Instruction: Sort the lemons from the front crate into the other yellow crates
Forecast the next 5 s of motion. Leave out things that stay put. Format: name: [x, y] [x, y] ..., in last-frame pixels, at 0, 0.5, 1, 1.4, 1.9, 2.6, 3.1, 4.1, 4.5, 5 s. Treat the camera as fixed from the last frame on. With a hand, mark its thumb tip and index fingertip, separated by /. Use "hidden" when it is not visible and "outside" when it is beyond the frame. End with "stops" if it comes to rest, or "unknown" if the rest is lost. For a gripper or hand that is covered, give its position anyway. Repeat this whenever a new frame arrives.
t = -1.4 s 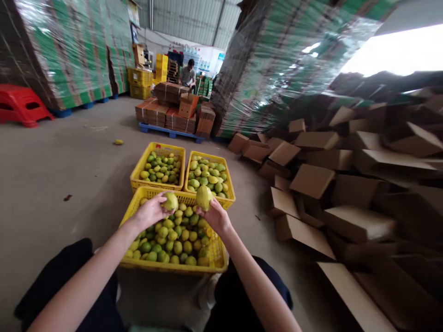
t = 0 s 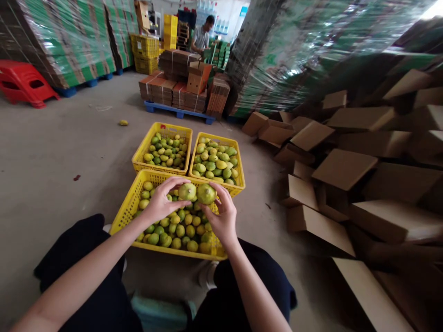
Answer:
round yellow-green lemon: [187, 192] [187, 190] [187, 192] [178, 190] [180, 187] [183, 189] [183, 184] [167, 239] hidden hidden
large yellow-green lemon: [206, 194] [205, 193] [205, 194] [193, 198] [201, 198] [201, 196] [198, 194] [215, 202] [215, 211] [203, 226]
left hand: [188, 204]/[185, 183] [189, 203]/[189, 181] [184, 191]/[188, 191] [186, 190]/[187, 184] [176, 182]/[186, 180] [187, 205]/[186, 181] [177, 186]/[181, 175] [179, 234]/[178, 233] [155, 192]/[156, 193] [148, 233]/[150, 226]
right hand: [201, 201]/[208, 183] [203, 200]/[207, 185] [212, 190]/[202, 193] [190, 210]/[196, 187] [199, 194]/[197, 191] [189, 204]/[202, 186] [203, 195]/[203, 187] [217, 189]/[213, 193] [217, 196]/[208, 206] [190, 234]/[195, 218]

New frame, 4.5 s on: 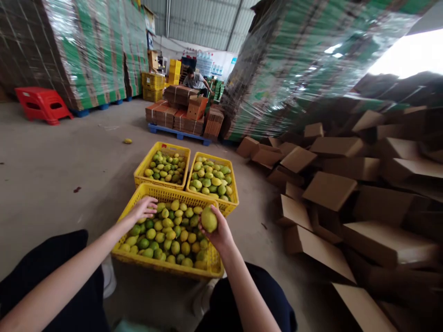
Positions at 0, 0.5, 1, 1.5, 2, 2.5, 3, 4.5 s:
large yellow-green lemon: [208, 219] [198, 230] [193, 256] hidden hidden hidden hidden hidden
left hand: [155, 200]/[156, 202] [145, 242]/[146, 236] [149, 242]/[149, 235] [145, 241]/[157, 243] [144, 242]/[145, 243] unknown
right hand: [210, 204]/[202, 214] [186, 237]/[190, 223] [185, 243]/[186, 245] [211, 203]/[212, 205] [200, 234]/[201, 233] [190, 236]/[191, 235] [191, 220]/[196, 218] [188, 233]/[189, 223]

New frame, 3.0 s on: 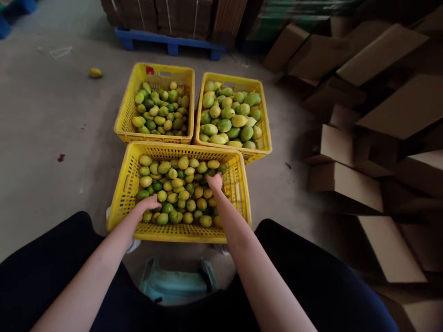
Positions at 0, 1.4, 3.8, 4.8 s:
small yellow lemon: hidden hidden [180, 197] [196, 182]
left hand: [159, 208]/[158, 203] [172, 221]/[165, 208] [204, 220]/[180, 180] [203, 204]/[185, 169]
right hand: [205, 179]/[212, 175] [204, 191]/[204, 180] unknown

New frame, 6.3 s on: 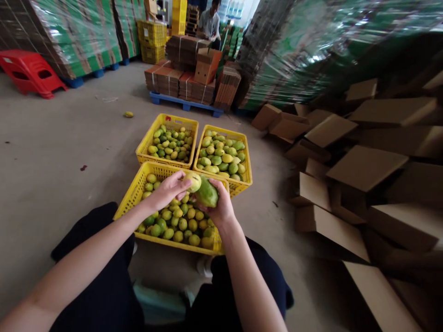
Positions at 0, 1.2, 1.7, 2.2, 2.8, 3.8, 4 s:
small yellow lemon: [192, 182] [193, 177] [187, 167] [183, 168] [189, 176] [182, 169] [184, 170]
large dark green lemon: [206, 193] [210, 178] [201, 178] [198, 177] [203, 189] [206, 186] [206, 186]
left hand: [195, 181]/[188, 185] [195, 188]/[194, 169] [184, 171]/[184, 162] [187, 170]/[187, 165] [186, 176]/[188, 171] [187, 178]/[186, 162] [186, 177]/[184, 160]
right hand: [207, 177]/[200, 183] [200, 184]/[212, 170] [200, 184]/[209, 174] [207, 177]/[203, 174] [203, 181]/[202, 183] [200, 187]/[205, 173] [197, 187]/[211, 171]

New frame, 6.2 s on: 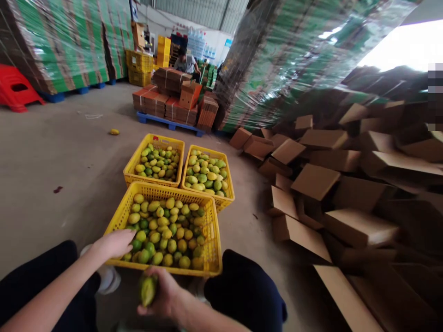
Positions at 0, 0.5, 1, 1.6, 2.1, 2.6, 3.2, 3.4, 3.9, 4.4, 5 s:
large dark green lemon: [147, 290] [219, 185] hidden hidden hidden hidden hidden hidden hidden hidden hidden
yellow lemon with green end: hidden hidden hidden hidden [135, 217] [132, 203] [137, 190] [159, 200] [180, 196] [186, 202] [180, 202]
large oval yellow lemon: hidden hidden hidden hidden hidden hidden [170, 203] [190, 204] [201, 213] [206, 216] [199, 211]
left hand: [129, 246]/[136, 234] [135, 237]/[140, 227] [129, 237]/[132, 225] [128, 235]/[132, 226] [132, 207]/[140, 208] [123, 194]/[136, 192] [133, 184]/[138, 181] [155, 195]/[163, 190] [178, 187]/[185, 198] [187, 209]/[184, 196] [182, 211]/[179, 193]
right hand: [148, 273]/[144, 278] [223, 182]/[218, 184] [195, 224]/[196, 225] [181, 237]/[184, 233] [160, 201]/[163, 199] [158, 226]/[163, 218] [166, 211]/[174, 199] [181, 213]/[194, 196] [205, 205]/[201, 205] [213, 213]/[206, 207] [207, 206]/[202, 201]

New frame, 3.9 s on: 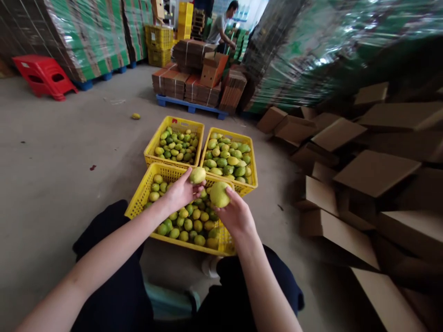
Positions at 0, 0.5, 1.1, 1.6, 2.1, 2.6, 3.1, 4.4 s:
yellow lemon with green end: [197, 175] [204, 181] [198, 179] [199, 179] [204, 181] [207, 179] [198, 179] [196, 176]
large oval yellow lemon: [220, 194] [225, 197] [218, 191] [225, 188] [225, 183] [223, 183] [215, 182] [213, 180]
left hand: [196, 166]/[203, 177] [205, 187]/[202, 175] [198, 188]/[197, 172] [200, 187]/[198, 172] [207, 189]/[205, 172] [206, 186]/[207, 171] [202, 181]/[199, 172] [200, 178]/[200, 172]
right hand: [224, 185]/[220, 185] [234, 194]/[226, 187] [227, 186]/[221, 181] [230, 189]/[227, 178] [218, 189]/[229, 174] [217, 192]/[227, 179] [210, 188]/[221, 178] [215, 181]/[207, 181]

